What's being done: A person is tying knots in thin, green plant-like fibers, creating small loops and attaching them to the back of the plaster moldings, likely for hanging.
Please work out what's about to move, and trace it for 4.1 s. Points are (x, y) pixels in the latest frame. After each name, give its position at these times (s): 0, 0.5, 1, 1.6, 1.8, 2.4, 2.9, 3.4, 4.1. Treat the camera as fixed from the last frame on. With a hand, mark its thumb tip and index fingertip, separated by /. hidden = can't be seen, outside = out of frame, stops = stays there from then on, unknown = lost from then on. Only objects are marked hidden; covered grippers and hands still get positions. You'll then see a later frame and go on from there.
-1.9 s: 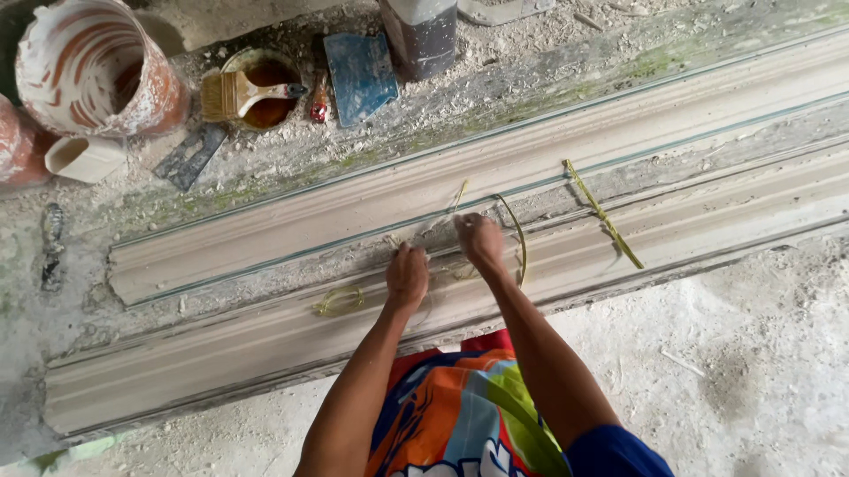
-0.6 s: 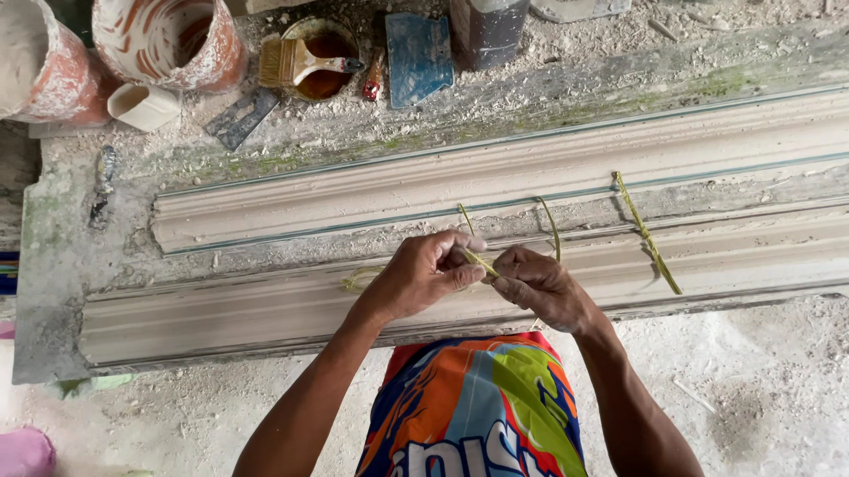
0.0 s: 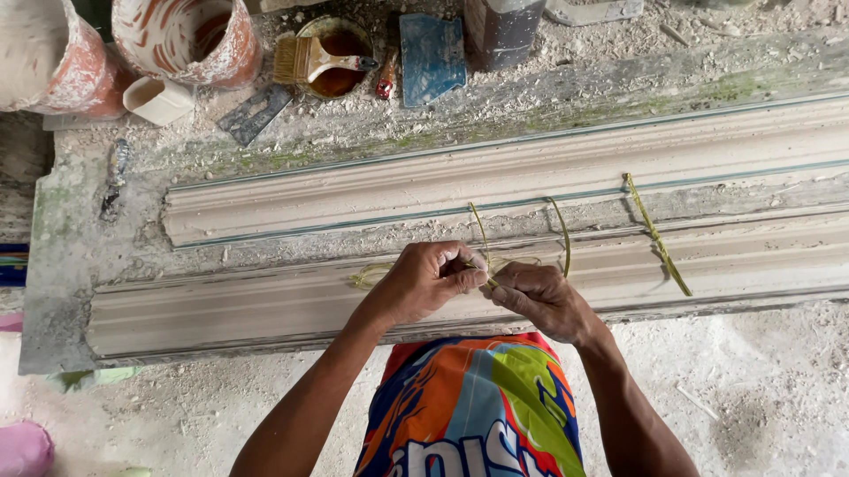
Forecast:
thin green fiber strand: (488, 280) (468, 269) (470, 280) (475, 273) (470, 272) (462, 282) (468, 267) (558, 265) (546, 266)
left hand: (486, 282)/(484, 275) (461, 274)/(459, 290) (468, 282)/(465, 294) (471, 299)/(473, 283) (470, 271)/(465, 262) (455, 293)/(456, 295) (451, 259)/(453, 257) (556, 294)/(545, 293) (533, 304)/(526, 308)
right hand: (494, 298)/(494, 317) (481, 281)/(477, 280) (460, 292)/(469, 295) (481, 271)/(481, 276) (473, 278)/(473, 282) (473, 287)/(465, 290) (464, 303)/(481, 310) (549, 257)/(575, 250) (542, 262)/(537, 277)

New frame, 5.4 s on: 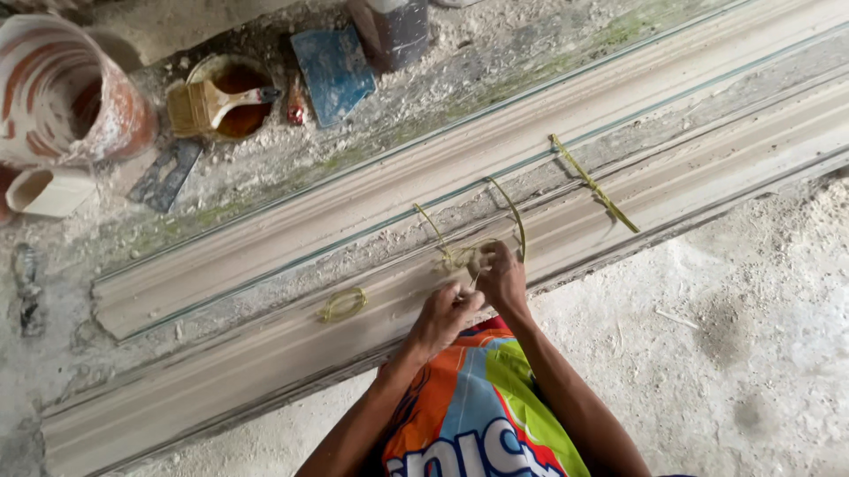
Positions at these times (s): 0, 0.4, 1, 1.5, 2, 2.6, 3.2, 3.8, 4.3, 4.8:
thin green fiber strand: (434, 228) (446, 250) (436, 233) (457, 241) (479, 270) (469, 276) (467, 282) (462, 284) (462, 281) (464, 276)
left hand: (483, 307)/(473, 311) (452, 269)/(446, 270) (455, 240)/(456, 262) (443, 238)/(445, 246) (442, 276)/(439, 277) (465, 295)/(468, 274) (460, 283)/(455, 289) (448, 289)/(442, 300) (461, 294)/(454, 299) (465, 296)/(445, 273)
right hand: (468, 265)/(480, 260) (478, 290)/(479, 299) (498, 258)/(502, 266) (469, 247)/(470, 250) (518, 229)/(525, 253) (485, 303)/(494, 322) (481, 303)/(477, 298) (484, 296)/(480, 296) (460, 300)/(466, 299) (471, 292)/(466, 292)

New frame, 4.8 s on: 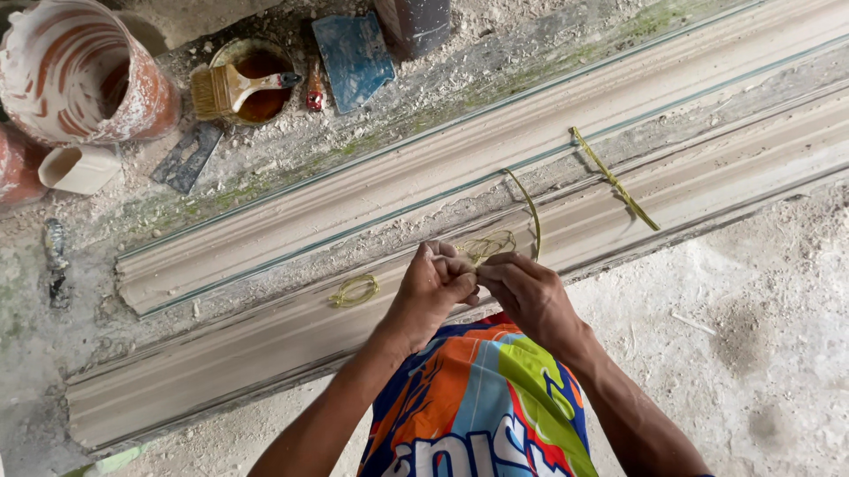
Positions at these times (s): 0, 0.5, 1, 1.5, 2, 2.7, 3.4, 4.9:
thin green fiber strand: (476, 268) (483, 265) (476, 281) (459, 264) (492, 262) (490, 275) (466, 283) hidden
left hand: (477, 287)/(458, 263) (481, 274)/(484, 265) (469, 285)/(469, 290) (452, 260)/(460, 262) (493, 287)/(486, 291) (477, 309)/(478, 318) (458, 290)/(446, 303) (461, 269)/(456, 265)
right hand: (484, 283)/(479, 282) (492, 271)/(488, 275) (485, 291)/(482, 291) (468, 324)/(449, 306) (481, 250)/(504, 234) (484, 276)/(487, 279) (476, 284)/(473, 283) (505, 252)/(513, 258)

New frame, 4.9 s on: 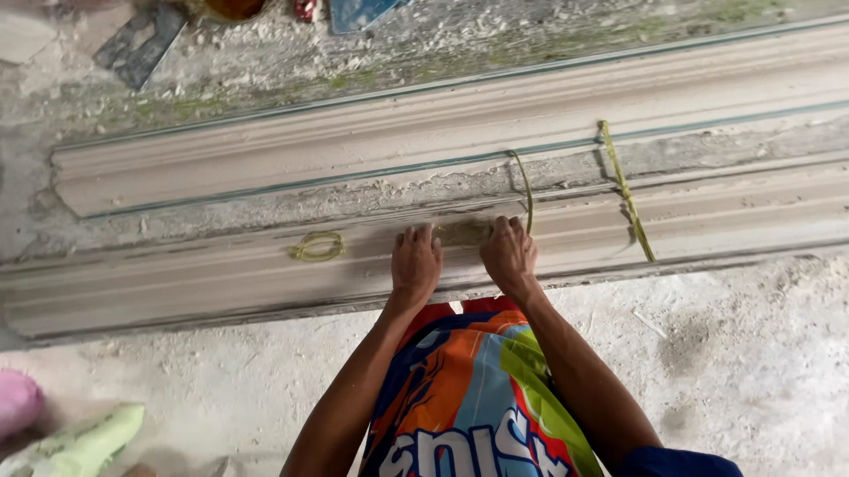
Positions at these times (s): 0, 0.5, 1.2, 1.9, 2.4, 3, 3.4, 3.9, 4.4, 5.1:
small coil of green fiber loops: (317, 246) (329, 245) (332, 244) (331, 251) (322, 250) (301, 264) (319, 263) (330, 269) (323, 256) hidden
loose bunch of green fiber loops: (467, 232) (465, 231) (441, 235) (405, 245) (377, 258) (307, 268) (315, 278) (341, 276) (364, 296) (385, 326)
left hand: (437, 246)/(434, 240) (324, 248)/(313, 237) (331, 250)/(324, 244) (330, 256)/(326, 246) (317, 256)/(311, 245) (310, 276)/(310, 223) (330, 282)/(347, 240) (347, 292)/(352, 230) (326, 257)/(327, 247) (337, 254)/(342, 256)
right hand: (490, 237)/(496, 244) (482, 234)/(488, 238) (469, 236)/(478, 240) (431, 242)/(454, 226) (415, 253)/(420, 241) (332, 272)/(339, 223) (308, 303)/(325, 228) (349, 284)/(348, 243) (384, 295)/(398, 271) (403, 325)/(416, 311)

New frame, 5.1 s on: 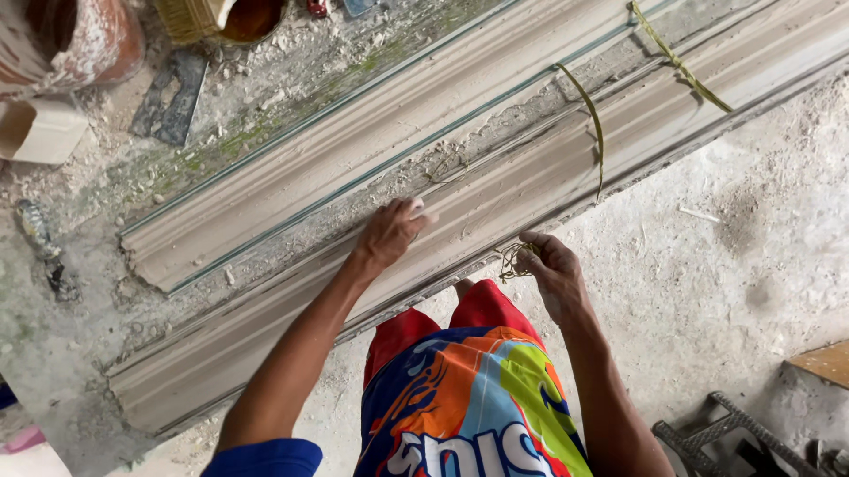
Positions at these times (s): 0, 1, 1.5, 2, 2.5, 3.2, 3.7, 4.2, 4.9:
small coil of green fiber loops: hidden hidden (411, 168) (381, 314) outside hidden hidden hidden hidden
loose bunch of green fiber loops: (513, 258) (558, 240) (549, 323) (469, 446) outside outside outside outside outside
left hand: (415, 231)/(421, 230) (449, 168)/(447, 171) (413, 181)/(413, 169) (376, 329)/(383, 321) outside outside outside outside outside
right hand: (520, 259)/(524, 244) (548, 239)/(548, 228) (541, 303)/(545, 289) (484, 403)/(489, 381) outside outside outside outside outside

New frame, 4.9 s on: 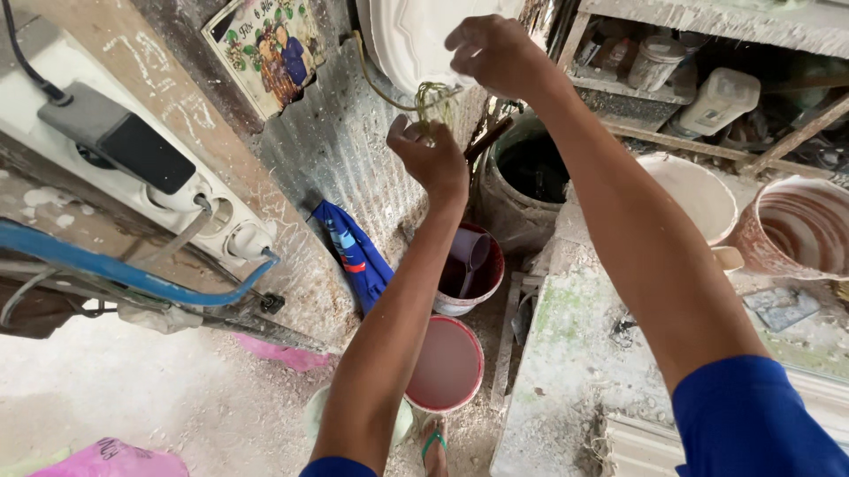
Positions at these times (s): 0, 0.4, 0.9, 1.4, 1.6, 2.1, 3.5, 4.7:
loose bunch of green fiber loops: (430, 111) (424, 127) (418, 132) (418, 122) (418, 122) (418, 122) (418, 122) hidden
left hand: (437, 133)/(408, 124) (423, 150)/(406, 136) (419, 153)/(396, 133) (433, 188)/(384, 173) (447, 285)/(439, 283) (490, 270)/(490, 269) (522, 246)/(525, 258) unknown
right hand: (462, 72)/(449, 61) (454, 97)/(474, 116) (451, 99)/(453, 130) (514, 323)/(519, 287) (534, 360)/(531, 364) (549, 336)/(545, 346) (522, 263)/(512, 275) outside

